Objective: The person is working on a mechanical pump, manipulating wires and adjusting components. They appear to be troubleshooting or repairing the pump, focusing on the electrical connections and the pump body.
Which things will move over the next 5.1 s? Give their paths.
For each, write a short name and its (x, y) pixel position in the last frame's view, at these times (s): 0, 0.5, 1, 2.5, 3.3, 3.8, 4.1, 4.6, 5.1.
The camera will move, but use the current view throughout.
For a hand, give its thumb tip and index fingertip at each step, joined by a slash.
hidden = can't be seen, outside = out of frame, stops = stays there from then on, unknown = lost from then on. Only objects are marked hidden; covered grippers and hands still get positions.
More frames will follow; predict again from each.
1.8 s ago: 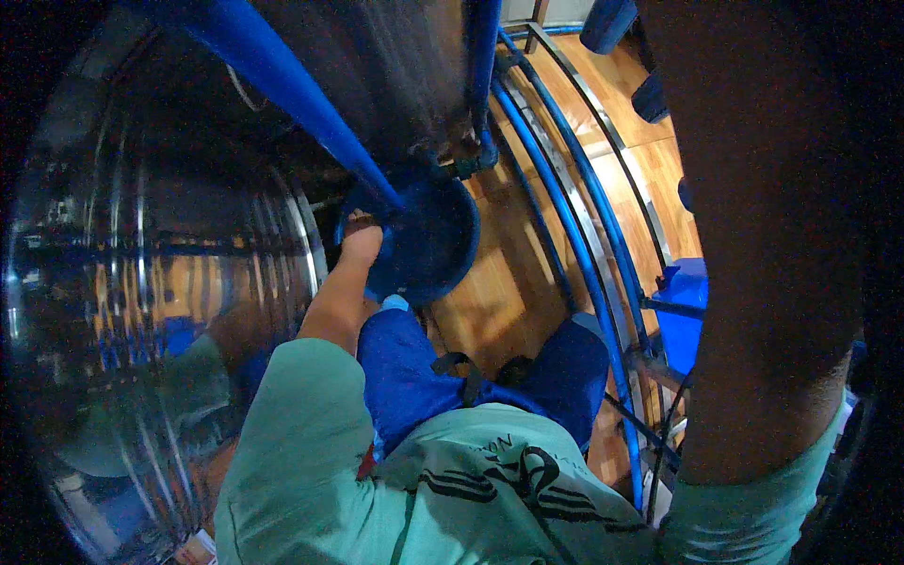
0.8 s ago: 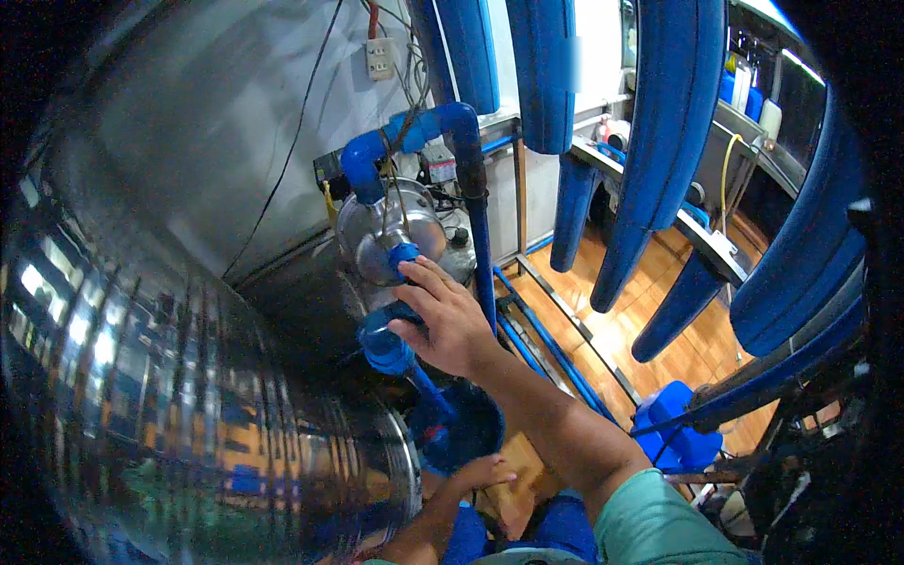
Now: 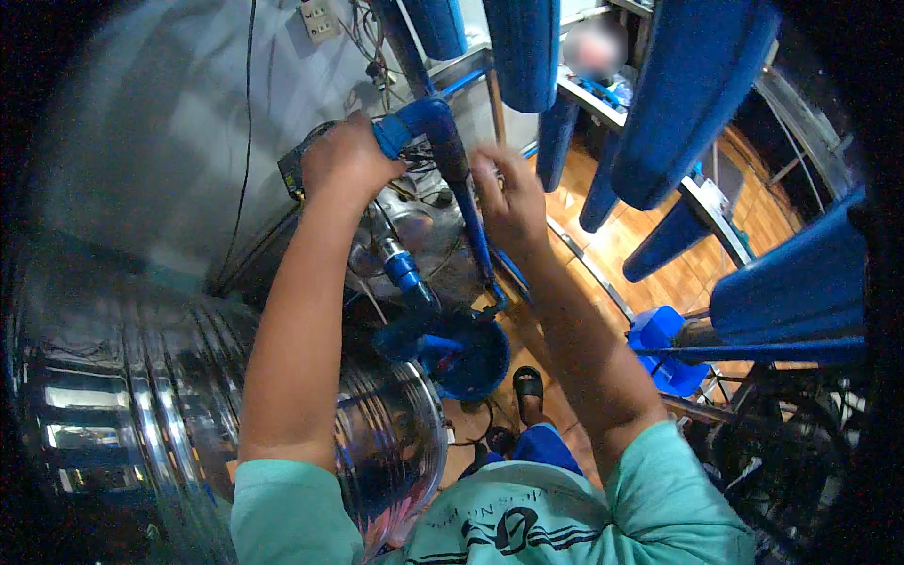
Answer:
blue PVC union nut: (387, 137) (372, 142) (375, 143) (369, 142) (369, 139) (367, 138) (382, 147) stops
left hand: (402, 170)/(361, 135) (397, 174)/(382, 154) (401, 174)/(381, 142) (392, 169)/(389, 158) (390, 163)/(389, 166) (388, 164)/(391, 160) (397, 171)/(366, 120) (401, 176)/(369, 126) (390, 170)/(369, 133)
right hand: (477, 164)/(478, 157) (393, 89)/(405, 99) (399, 89)/(410, 104) (398, 90)/(407, 104) (395, 89)/(405, 102) (394, 88)/(403, 101) (399, 88)/(408, 100) (395, 92)/(407, 101) (505, 143)/(491, 156)

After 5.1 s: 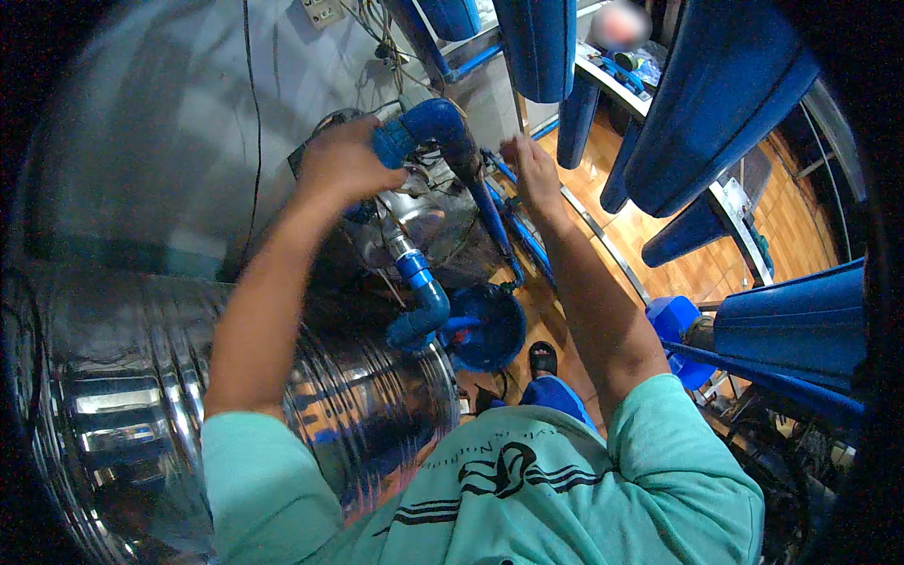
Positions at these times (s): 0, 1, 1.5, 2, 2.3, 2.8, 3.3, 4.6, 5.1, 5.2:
blue PVC union nut: (390, 143) (383, 140) (370, 146) (388, 145) (387, 146) (395, 142) (369, 140) (377, 142) (377, 152) (377, 152)
left hand: (395, 171)/(373, 133) (403, 172)/(386, 115) (397, 177)/(384, 147) (404, 177)/(374, 121) (402, 172)/(371, 132) (414, 169)/(380, 113) (386, 167)/(369, 123) (393, 178)/(375, 128) (440, 178)/(445, 167) (421, 171)/(428, 160)
right hand: (516, 136)/(502, 147) (558, 266)/(561, 266) (559, 274)/(561, 269) (564, 283)/(567, 278) (567, 283)/(570, 282) (566, 296)/(570, 293) (566, 307)/(571, 304) (563, 317)/(566, 312) (399, 113)/(412, 106) (362, 122)/(384, 110)

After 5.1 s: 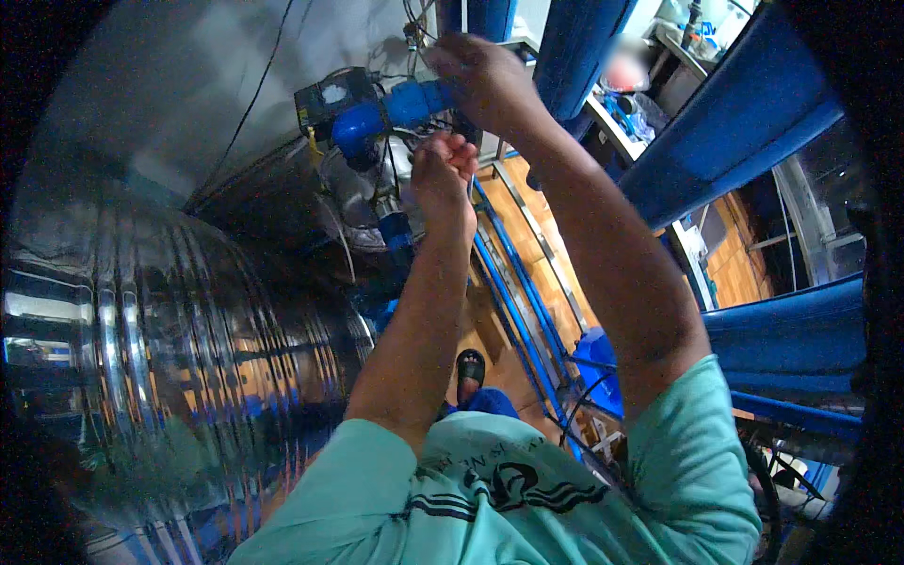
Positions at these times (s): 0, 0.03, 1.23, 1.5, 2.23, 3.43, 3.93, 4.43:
left hand: (454, 145)/(459, 138) (436, 135)/(444, 127) (377, 109)/(402, 81) (382, 114)/(405, 82) (389, 116)/(409, 87) (478, 363)/(475, 352) (385, 465)/(381, 460) (390, 431)/(387, 434)
right hand: (447, 72)/(452, 73) (409, 68)/(424, 69) (350, 98)/(401, 104) (341, 104)/(407, 111) (350, 90)/(406, 101) (547, 203)/(543, 209) (515, 66)/(515, 61) (424, 22)/(425, 21)

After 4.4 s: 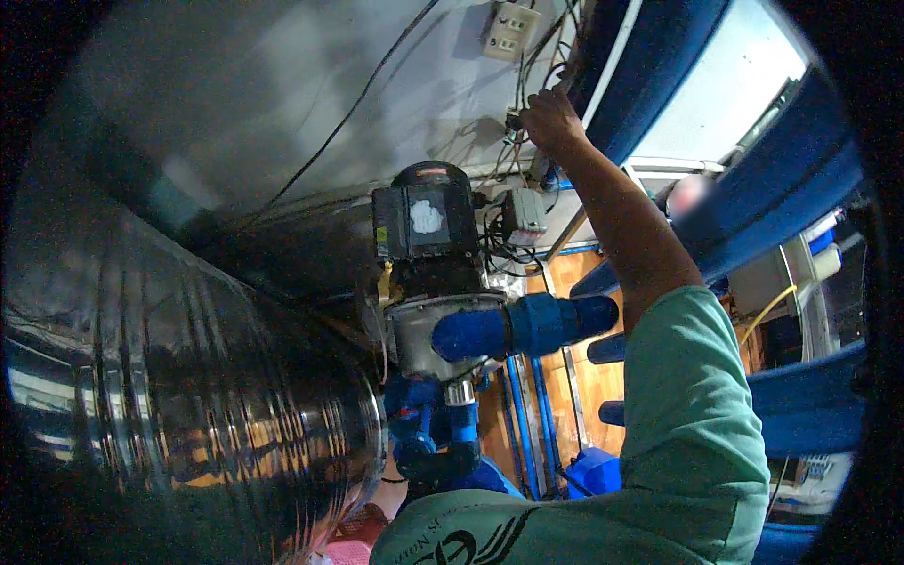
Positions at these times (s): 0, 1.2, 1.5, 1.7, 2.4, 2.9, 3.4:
black power plug with cord: (518, 121) (521, 32) (520, 28) (514, 28) (531, 19) (525, 17) (521, 25)
left hand: (377, 517)/(372, 517) (375, 499)/(371, 500) (375, 508)/(371, 509) (378, 527)/(374, 528) outside (392, 560)/(389, 562) (404, 515)/(401, 515)
right hand: (535, 122)/(535, 119) (529, 39)/(539, 42) (528, 29)/(536, 34) (526, 29)/(534, 34) (518, 15)/(545, 17) (519, 14)/(546, 17) (516, 25)/(539, 29)

